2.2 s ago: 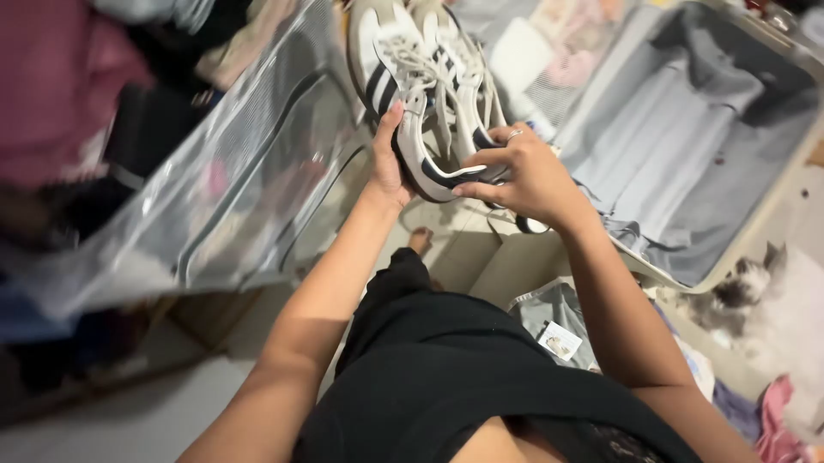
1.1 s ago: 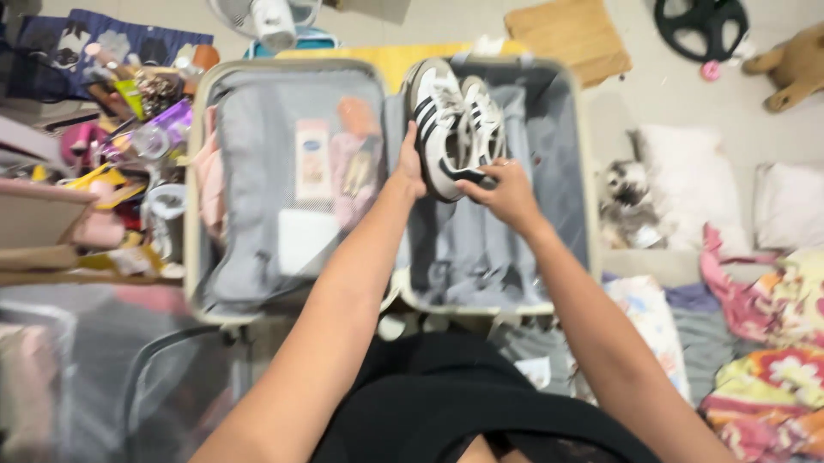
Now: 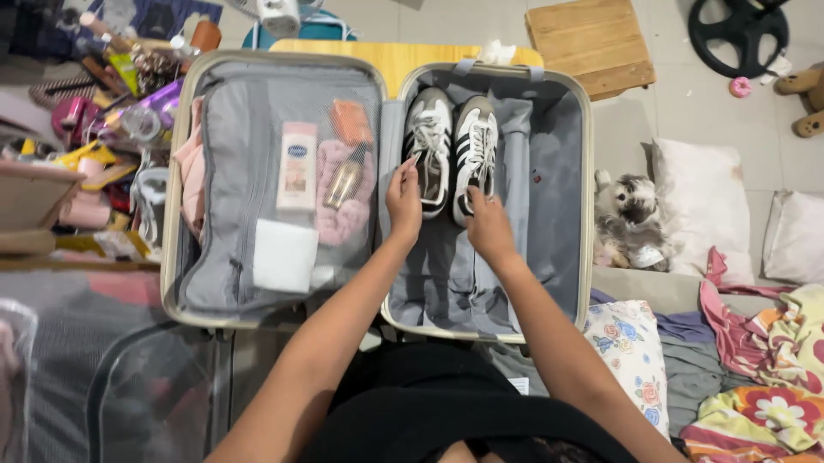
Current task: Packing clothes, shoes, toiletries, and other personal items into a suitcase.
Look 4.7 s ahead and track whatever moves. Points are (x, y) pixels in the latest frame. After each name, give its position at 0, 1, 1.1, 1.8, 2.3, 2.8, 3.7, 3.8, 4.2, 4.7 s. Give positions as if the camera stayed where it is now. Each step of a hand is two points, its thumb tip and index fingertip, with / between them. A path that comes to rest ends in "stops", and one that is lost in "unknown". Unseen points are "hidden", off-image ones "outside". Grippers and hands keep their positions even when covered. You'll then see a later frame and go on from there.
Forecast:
white sneaker with black stripes: (429, 149) (415, 146) (413, 142) (415, 135) (418, 140) (411, 142) (392, 118) stops
white sneaker with black stripes: (475, 154) (462, 150) (460, 147) (462, 139) (465, 141) (459, 142) (440, 121) stops
left hand: (412, 171)/(414, 162) (418, 209)/(409, 190) (420, 227)/(413, 195) (412, 210)/(419, 201) (412, 219)/(419, 205) (392, 202)/(389, 189) (267, 234)/(287, 227) (285, 234)/(304, 230) (432, 309)/(446, 312) outside
right hand: (467, 219)/(471, 187) (447, 232)/(457, 208) (449, 226)/(459, 209) (450, 217)/(455, 200) (451, 221)/(458, 204) (434, 218)/(439, 197) (361, 243)/(368, 237) (381, 263)/(391, 257) (486, 392)/(495, 393) outside

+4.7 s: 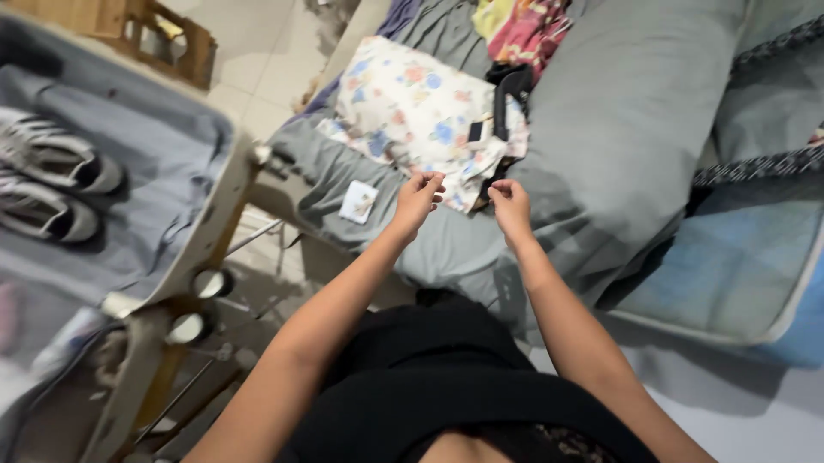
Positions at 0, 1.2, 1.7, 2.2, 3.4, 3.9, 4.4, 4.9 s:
small white action camera: (480, 131) (472, 153) (429, 136) (225, 197) (161, 197) (166, 197) (189, 159) (203, 169)
black camera on a grip stick: (500, 126) (509, 161) (515, 124) (300, 128) (142, 130) (91, 149) (118, 124) (118, 124)
left hand: (439, 174)/(442, 177) (493, 141)/(478, 137) (434, 113)/(438, 118) (176, 215)/(213, 202) (115, 199)/(97, 211) (115, 195)/(106, 205) (154, 148)/(157, 161) (184, 172)/(150, 163)
right hand: (490, 187)/(492, 184) (507, 167)/(501, 170) (519, 126)/(508, 134) (291, 145)/(286, 154) (138, 147)/(143, 132) (97, 144)/(97, 131) (175, 165)/(160, 146) (232, 168)/(226, 150)

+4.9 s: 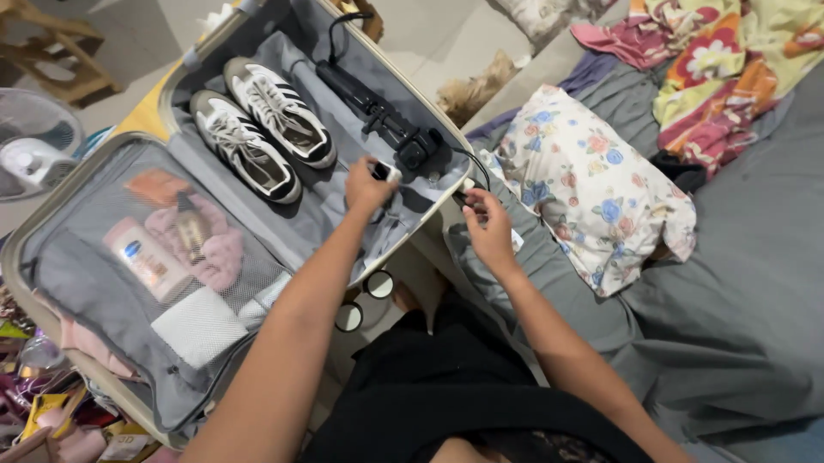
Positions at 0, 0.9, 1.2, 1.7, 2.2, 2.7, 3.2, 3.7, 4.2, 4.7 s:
small white action camera: (385, 174) (368, 185) (358, 185) (301, 183) (135, 283) (168, 271) (158, 277) (172, 272) (181, 269) (174, 266)
black camera on a grip stick: (382, 118) (374, 100) (388, 106) (347, 134) (193, 240) (206, 228) (215, 221) (217, 211) (188, 243) (189, 249)
left hand: (395, 182)/(371, 163) (385, 196)/(362, 178) (370, 178)/(344, 173) (289, 186)/(300, 181) (146, 275)/(115, 281) (189, 270)/(140, 259) (195, 266)/(106, 281) (192, 266)/(170, 270) (190, 269)/(172, 279) (194, 270)/(159, 270)
right hand: (465, 207)/(468, 191) (403, 145)/(405, 118) (403, 131)/(415, 115) (366, 168)/(379, 168) (209, 266)/(226, 251) (230, 248)/(222, 217) (233, 228)/(242, 213) (229, 238)/(242, 207) (188, 269)/(202, 238) (199, 269)/(194, 255)

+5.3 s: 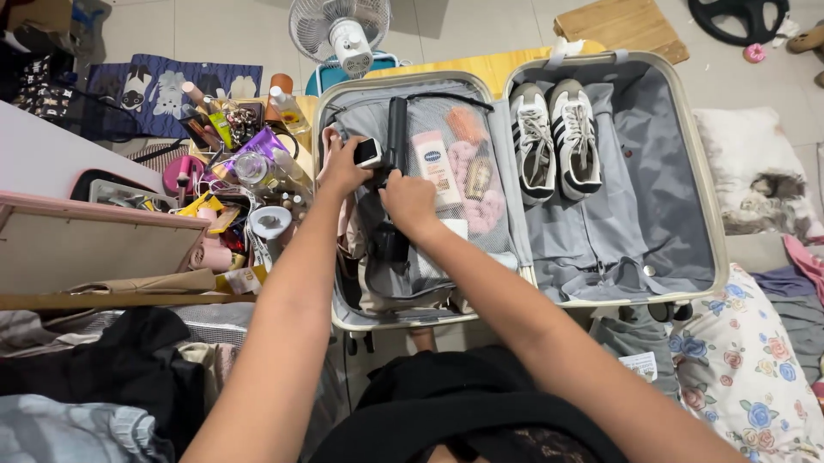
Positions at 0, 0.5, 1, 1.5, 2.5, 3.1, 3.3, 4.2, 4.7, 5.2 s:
small white action camera: (366, 152) (355, 166) hidden hidden hidden hidden hidden hidden hidden hidden
black camera on a grip stick: (394, 174) (393, 172) (382, 174) (386, 172) (339, 219) (323, 182) stops
left hand: (370, 174)/(363, 138) (373, 176)/(346, 169) (343, 284)/(341, 272) (356, 272)/(359, 269) (341, 220)/(341, 222) (313, 208)/(318, 204) (330, 189)/(351, 188) (806, 375)/(795, 387) (765, 406)/(748, 400) (730, 389)/(703, 367)
right hand: (379, 191)/(397, 185) (380, 202)/(399, 193) (375, 202)/(395, 187) (377, 205)/(398, 188) (345, 260)/(341, 236) (370, 204)/(364, 198) (420, 190)/(415, 184) (817, 449)/(809, 442) outside/(784, 461) (760, 422)/(748, 428)

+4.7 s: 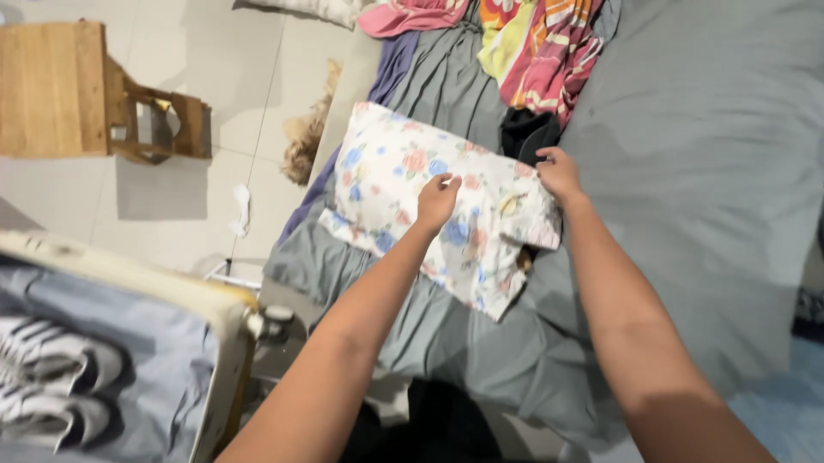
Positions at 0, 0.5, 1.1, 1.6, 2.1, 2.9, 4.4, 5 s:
black Brooklyn baseball cap: (529, 134) (540, 109) (561, 96) (367, 181) outside outside outside outside
left hand: (457, 177)/(456, 177) (455, 168)/(436, 167) (449, 165)/(434, 172) (352, 88)/(386, 105) outside/(19, 324) outside outside outside
right hand: (536, 163)/(536, 153) (505, 138)/(515, 141) (566, 140)/(568, 132) (428, 224)/(417, 220) (98, 447)/outside outside outside outside

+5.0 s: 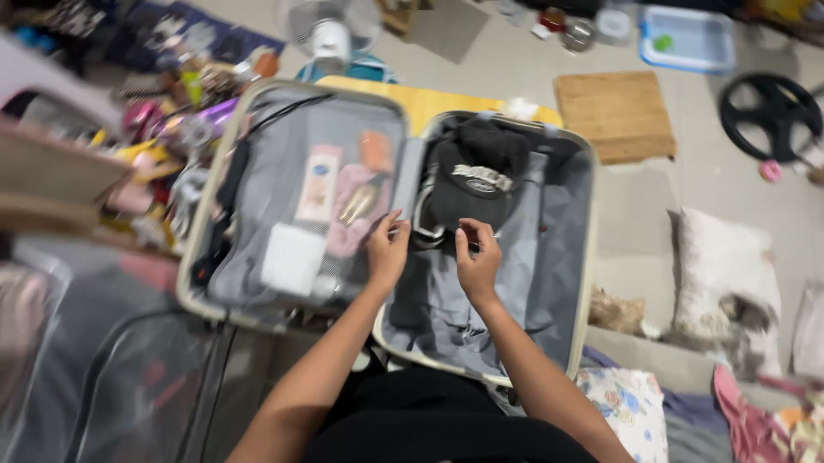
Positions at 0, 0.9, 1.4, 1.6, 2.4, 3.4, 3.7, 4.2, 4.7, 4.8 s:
stack of light blue and black clothes: hidden outside outside outside outside (311, 229) (461, 281) (483, 281) stops
left hand: (407, 223)/(398, 210) (69, 327)/(58, 315) (54, 255)/outside (28, 249)/(2, 252) (32, 289)/(15, 270) (261, 215)/(316, 203) (436, 281)/(451, 271) (444, 287)/(438, 297) (484, 296)/(497, 252) (474, 302)/(489, 255)
right hand: (463, 229)/(463, 222) (112, 283)/(107, 273) (74, 183)/(82, 195) (82, 180)/(100, 201) (0, 241)/(29, 243) (418, 239)/(418, 234) (534, 266)/(539, 243) (525, 271)/(532, 269) (489, 283)/(502, 247) (490, 284)/(502, 249)

